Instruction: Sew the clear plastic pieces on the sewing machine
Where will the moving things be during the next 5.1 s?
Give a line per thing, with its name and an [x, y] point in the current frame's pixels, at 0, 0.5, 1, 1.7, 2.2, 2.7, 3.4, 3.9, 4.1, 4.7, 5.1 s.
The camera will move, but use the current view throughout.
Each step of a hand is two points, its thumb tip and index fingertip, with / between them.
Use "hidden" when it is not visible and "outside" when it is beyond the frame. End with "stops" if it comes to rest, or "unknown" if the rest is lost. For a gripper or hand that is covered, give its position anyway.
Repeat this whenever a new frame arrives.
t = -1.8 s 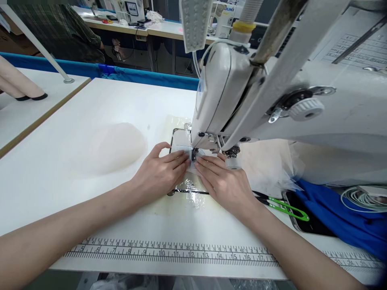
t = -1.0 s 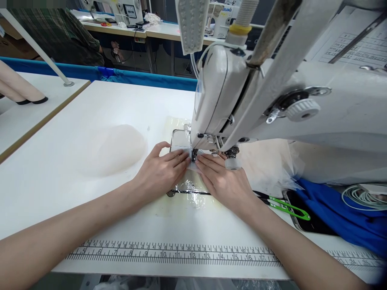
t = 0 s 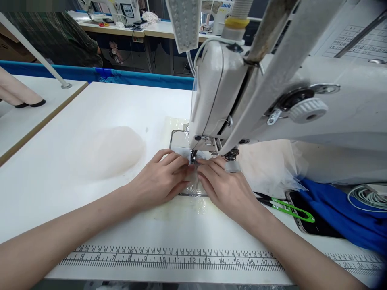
sheer translucent rounded piece: [193, 180] [194, 180] [193, 181] [193, 181] [192, 180] [193, 178] [193, 177] [193, 175] [192, 170] [195, 177] [191, 179]
left hand: [189, 178]/[194, 170] [192, 186]/[194, 169] [192, 185]/[195, 167] [185, 185]/[191, 181] [182, 181]/[195, 170] [186, 186]/[193, 175] [186, 181]/[195, 170] [181, 181]/[193, 174] [181, 171]/[193, 164] [190, 174]/[194, 175] [178, 190]/[188, 182]
right hand: [203, 173]/[198, 170] [206, 172]/[199, 161] [205, 172]/[199, 161] [197, 197]/[198, 178] [210, 183]/[198, 187] [208, 184]/[197, 188] [209, 181]/[198, 182] [208, 179]/[197, 178] [209, 168]/[200, 165] [202, 178]/[197, 180] [206, 184]/[196, 187]

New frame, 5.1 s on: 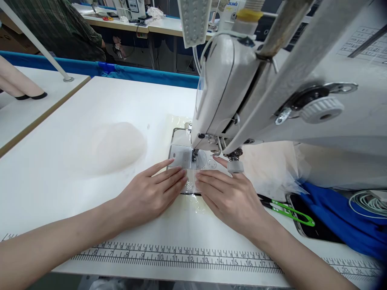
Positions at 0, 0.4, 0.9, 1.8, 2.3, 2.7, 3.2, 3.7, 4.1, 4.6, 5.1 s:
sheer translucent rounded piece: [191, 177] [192, 176] [192, 178] [192, 173] [192, 170] [193, 168] [187, 173] [187, 193] [188, 194] [187, 210] [189, 205]
left hand: [178, 189]/[189, 181] [180, 181]/[191, 174] [187, 193]/[194, 179] [189, 183]/[192, 168] [190, 179]/[194, 162] [188, 172]/[192, 155] [187, 190]/[185, 178] [177, 176]/[173, 174] [183, 174]/[183, 181] [190, 191]/[180, 182] [186, 188]/[185, 187]
right hand: [206, 183]/[196, 186] [208, 178]/[197, 180] [209, 181]/[196, 179] [213, 173]/[197, 168] [213, 169]/[198, 164] [211, 169]/[199, 165] [209, 177]/[190, 171] [211, 189]/[201, 206] [197, 187]/[188, 170] [187, 182]/[192, 193] [198, 181]/[194, 183]

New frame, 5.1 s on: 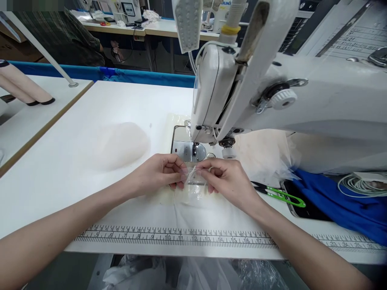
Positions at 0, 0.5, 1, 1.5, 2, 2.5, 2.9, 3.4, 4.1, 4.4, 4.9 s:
sheer translucent rounded piece: [192, 192] [191, 195] [190, 196] [191, 197] [196, 217] [196, 185] [200, 177] [196, 174] stops
left hand: [188, 177]/[187, 177] [186, 175]/[191, 179] [187, 174]/[191, 174] [187, 175]/[189, 175] [193, 197]/[191, 204] [186, 174]/[191, 173] [190, 179]/[197, 172] [190, 173]/[196, 164] [193, 171]/[196, 162] [193, 170]/[197, 158] [189, 171]/[196, 164]
right hand: [199, 171]/[195, 173] [197, 175]/[195, 175] [199, 180]/[193, 175] [199, 179]/[194, 178] [199, 194]/[201, 205] [198, 168]/[195, 172] [206, 161]/[207, 157] [202, 165]/[200, 156] [202, 164]/[202, 153] [202, 162]/[202, 150] [199, 181]/[200, 172]

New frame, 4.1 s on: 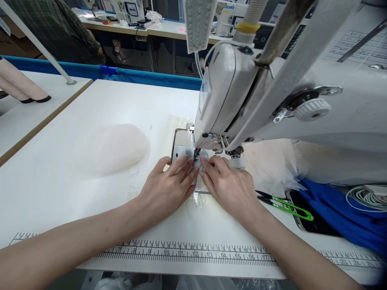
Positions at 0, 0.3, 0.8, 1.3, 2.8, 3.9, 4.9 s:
sheer translucent rounded piece: [198, 181] [199, 180] [200, 182] [201, 173] [196, 173] [196, 171] [190, 167]
left hand: [194, 179]/[198, 168] [195, 178]/[199, 164] [190, 178]/[198, 171] [194, 167]/[198, 171] [189, 173]/[199, 169] [190, 165]/[196, 161] [180, 156]/[181, 150]
right hand: [204, 170]/[204, 158] [204, 168]/[204, 155] [201, 190]/[202, 179] [206, 177]/[202, 171] [216, 174]/[200, 168] [218, 170]/[201, 163] [221, 177]/[200, 174]

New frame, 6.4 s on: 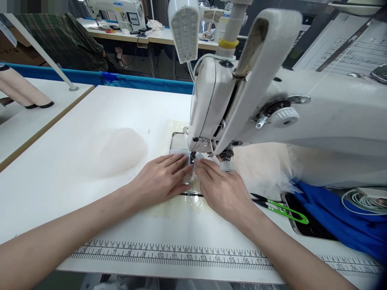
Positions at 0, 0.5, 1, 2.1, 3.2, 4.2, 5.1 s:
sheer translucent rounded piece: [192, 172] [188, 173] [189, 172] [190, 166] [95, 243] [99, 153] [102, 151]
left hand: [190, 186]/[192, 167] [182, 182]/[190, 173] [182, 181]/[190, 172] [186, 179]/[190, 166] [140, 179]/[147, 187] [108, 130]/[113, 126] [105, 164]/[106, 134]
right hand: [207, 176]/[195, 171] [199, 183]/[192, 178] [197, 183]/[192, 177] [209, 175]/[195, 166] [154, 184]/[157, 202] [143, 138]/[142, 137] [142, 129]/[132, 125]

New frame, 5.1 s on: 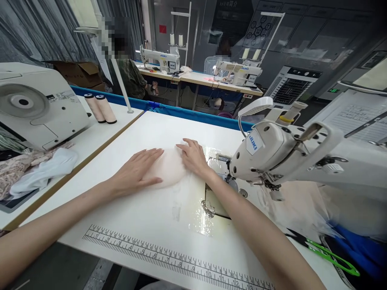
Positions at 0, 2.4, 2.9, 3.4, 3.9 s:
sheer translucent rounded piece: [166, 166] [183, 172] stops
sheer translucent pale pink piece: hidden [302, 200] [302, 201] [310, 203] outside
right hand: [185, 150]/[176, 146] [344, 213]/[327, 203] [349, 209]/[331, 203] [351, 210]/[338, 209] outside

